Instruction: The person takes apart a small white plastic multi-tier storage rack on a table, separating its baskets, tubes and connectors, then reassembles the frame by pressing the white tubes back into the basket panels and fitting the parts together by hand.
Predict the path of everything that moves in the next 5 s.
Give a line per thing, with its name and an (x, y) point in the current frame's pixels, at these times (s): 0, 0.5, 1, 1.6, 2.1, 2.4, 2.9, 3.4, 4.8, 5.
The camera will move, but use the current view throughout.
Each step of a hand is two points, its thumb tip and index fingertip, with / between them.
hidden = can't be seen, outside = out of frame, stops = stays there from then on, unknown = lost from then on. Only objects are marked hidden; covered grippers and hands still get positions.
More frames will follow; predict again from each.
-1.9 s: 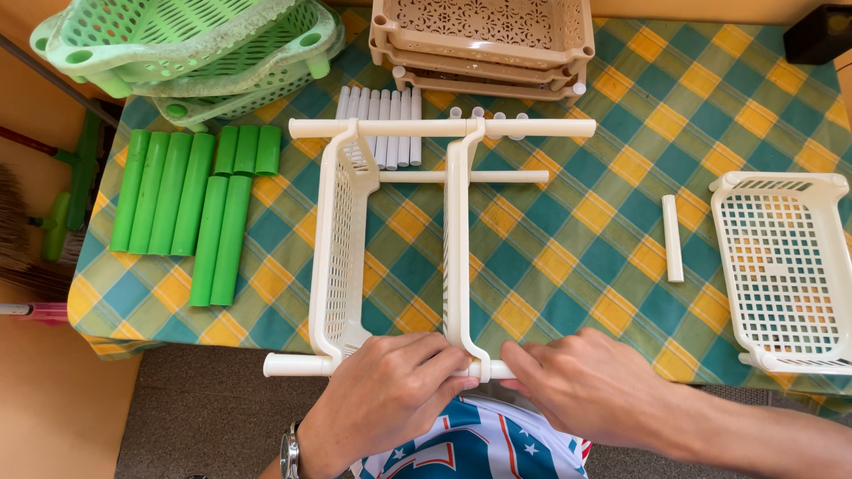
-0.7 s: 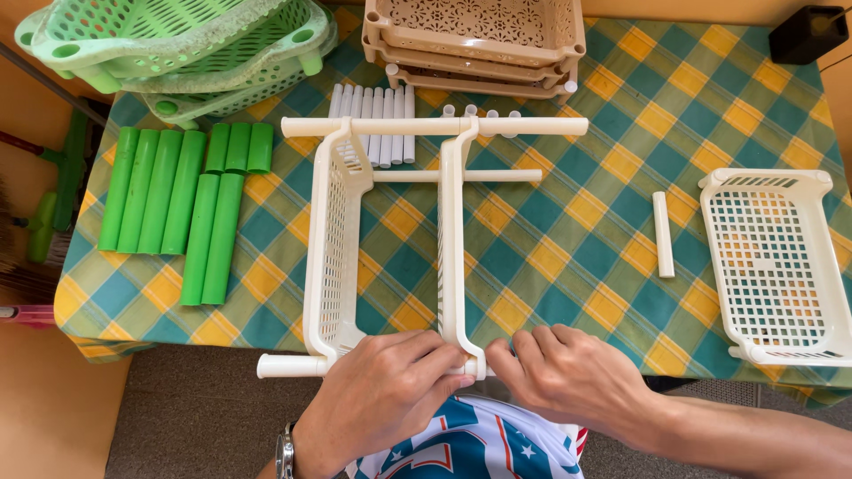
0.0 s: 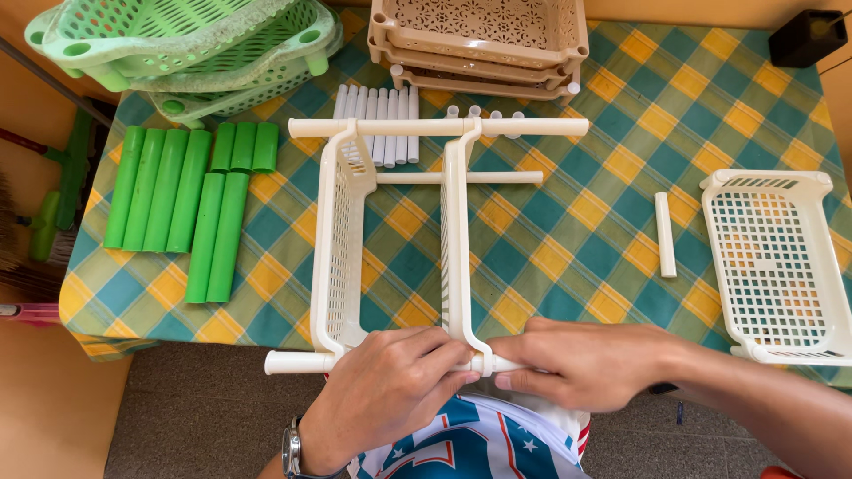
white plastic tube: (546, 363) (548, 365) (548, 372) (549, 372) (543, 373) (550, 375) (551, 375) (549, 377) (664, 222) (664, 222)
left hand: (470, 380)/(458, 364) (471, 381)/(459, 366) (471, 388)/(459, 370) (471, 387)/(459, 369) (466, 387)/(460, 369) (465, 391)/(459, 367) (464, 392)/(456, 372) (463, 393)/(458, 371) (452, 395)/(442, 372) (452, 394)/(441, 374)
right hand: (498, 385)/(493, 378) (502, 377)/(536, 386) (507, 388)/(523, 362) (506, 387)/(516, 392) (510, 394)/(517, 356) (562, 395)/(570, 368) (560, 390)/(549, 371) (559, 377)/(553, 385) (653, 236)/(669, 228) (651, 236)/(668, 226)

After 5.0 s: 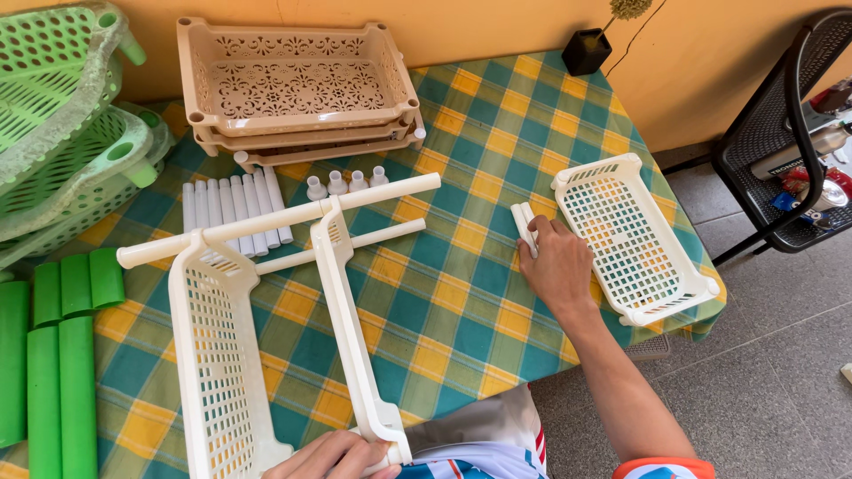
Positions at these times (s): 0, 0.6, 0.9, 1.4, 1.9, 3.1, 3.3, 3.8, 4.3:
white plastic rack frame: (282, 342) (286, 335) (284, 341) (277, 361) (280, 331) (270, 348) (264, 364) (233, 322) (228, 320)
white plastic tube: (390, 190) (390, 190) (390, 190) (390, 190) (395, 181) (413, 182) (431, 186) (455, 243) (462, 313)
left hand: (390, 469)/(374, 450) (395, 459)/(375, 441) (394, 447)/(369, 422) (339, 412)/(322, 408) (296, 207)/(287, 181) (324, 221)/(320, 209) (331, 240)/(321, 228) (346, 330)/(342, 300) (353, 393)/(345, 364)
right hand: (523, 243)/(532, 231) (522, 243)/(532, 230) (521, 244)/(532, 230) (488, 238)/(505, 222) (414, 179)/(423, 152) (444, 182)/(431, 169) (468, 191)/(456, 172) (488, 246)/(488, 228) (492, 321)/(497, 302)

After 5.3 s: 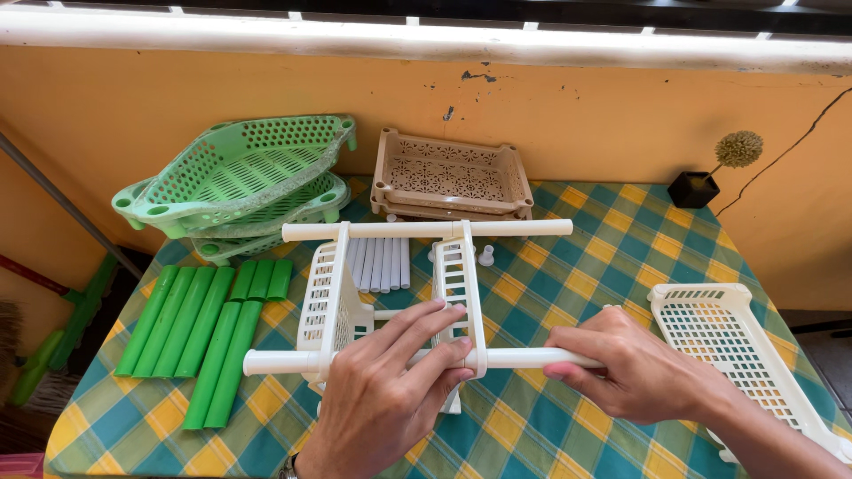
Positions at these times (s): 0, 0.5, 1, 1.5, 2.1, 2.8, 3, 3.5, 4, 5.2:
white plastic tube: (549, 358) (550, 376) (550, 359) (550, 363) (550, 365) (551, 364) (552, 366) (556, 365) (557, 363) (561, 371)
right hand: (548, 371)/(555, 367) (551, 366)/(566, 346) (545, 364)/(543, 337) (543, 373)/(535, 347) (538, 374)/(536, 353) (534, 368)/(536, 345) (544, 372)/(538, 360) (544, 355)/(545, 378) (548, 364)/(544, 346) (547, 360)/(559, 390)

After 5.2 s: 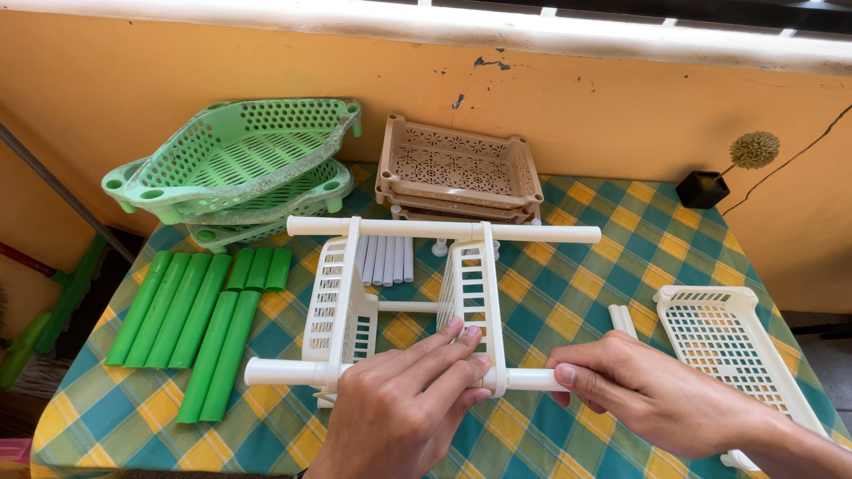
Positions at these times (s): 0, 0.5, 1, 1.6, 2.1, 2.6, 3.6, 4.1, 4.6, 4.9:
white plastic tube: (568, 381) (565, 378) (565, 379) (566, 385) (567, 384) (569, 381) (567, 382) (570, 376) (669, 330) (641, 323)
right hand: (560, 375)/(569, 405) (548, 388)/(562, 364) (548, 385)/(566, 357) (568, 386)/(575, 406) (564, 377)/(575, 403) (551, 388)/(578, 361) (562, 397)/(568, 356) (582, 391)/(584, 363) (665, 336)/(690, 333) (637, 329)/(657, 327)

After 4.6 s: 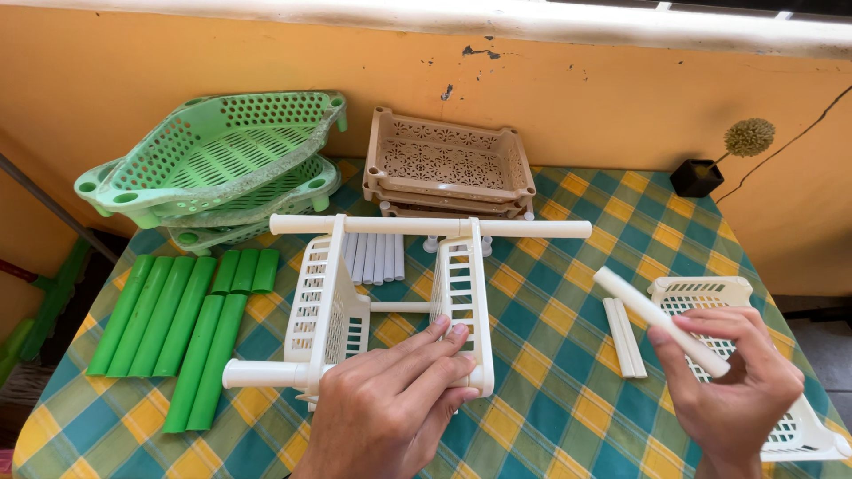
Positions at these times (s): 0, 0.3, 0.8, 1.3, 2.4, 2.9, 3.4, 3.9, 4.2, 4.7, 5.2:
white plastic rack frame: (386, 310) (384, 312) (385, 310) (387, 306) (387, 305) (388, 307) (387, 306) (387, 307) (388, 307) (389, 317) (387, 366)
white plastic tube: (662, 321) (636, 313) (601, 326) (596, 325) (603, 322) (604, 324) (604, 324) (606, 325) (609, 325) (622, 344) (622, 344)
left hand: (462, 390)/(462, 363) (463, 391)/(460, 363) (464, 390)/(461, 366) (468, 390)/(463, 370) (465, 388)/(461, 368) (466, 387)/(462, 370) (466, 387)/(462, 366) (466, 389)/(463, 363) (468, 382)/(465, 355) (471, 395)/(468, 374) (453, 455)/(476, 433)
right hand: (657, 326)/(683, 323) (631, 320)/(651, 318) (593, 333)/(610, 337) (592, 338)/(607, 342) (599, 335)/(611, 341) (596, 338)/(607, 340) (596, 337)/(605, 340) (599, 338)/(605, 340) (597, 334)/(606, 337) (580, 304)/(595, 302) (604, 230)/(586, 213)

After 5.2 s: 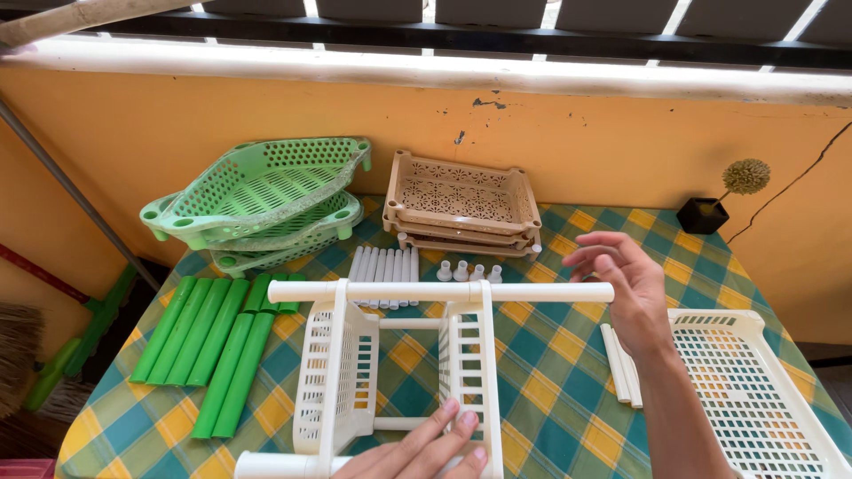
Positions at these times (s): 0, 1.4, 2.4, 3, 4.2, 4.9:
white plastic rack frame: (395, 379) (405, 391) (408, 392) (408, 367) (411, 349) (405, 346)
left hand: (456, 468)/(477, 444) (477, 463)/(495, 454) (441, 365)/(449, 315) (460, 336)/(462, 305) (461, 327)/(454, 308) (465, 326)/(460, 308)
right hand: (597, 257)/(581, 243) (578, 301)/(557, 288) (567, 322)/(548, 307) (559, 316)/(548, 299) (558, 329)/(561, 317) (569, 327)/(575, 325)

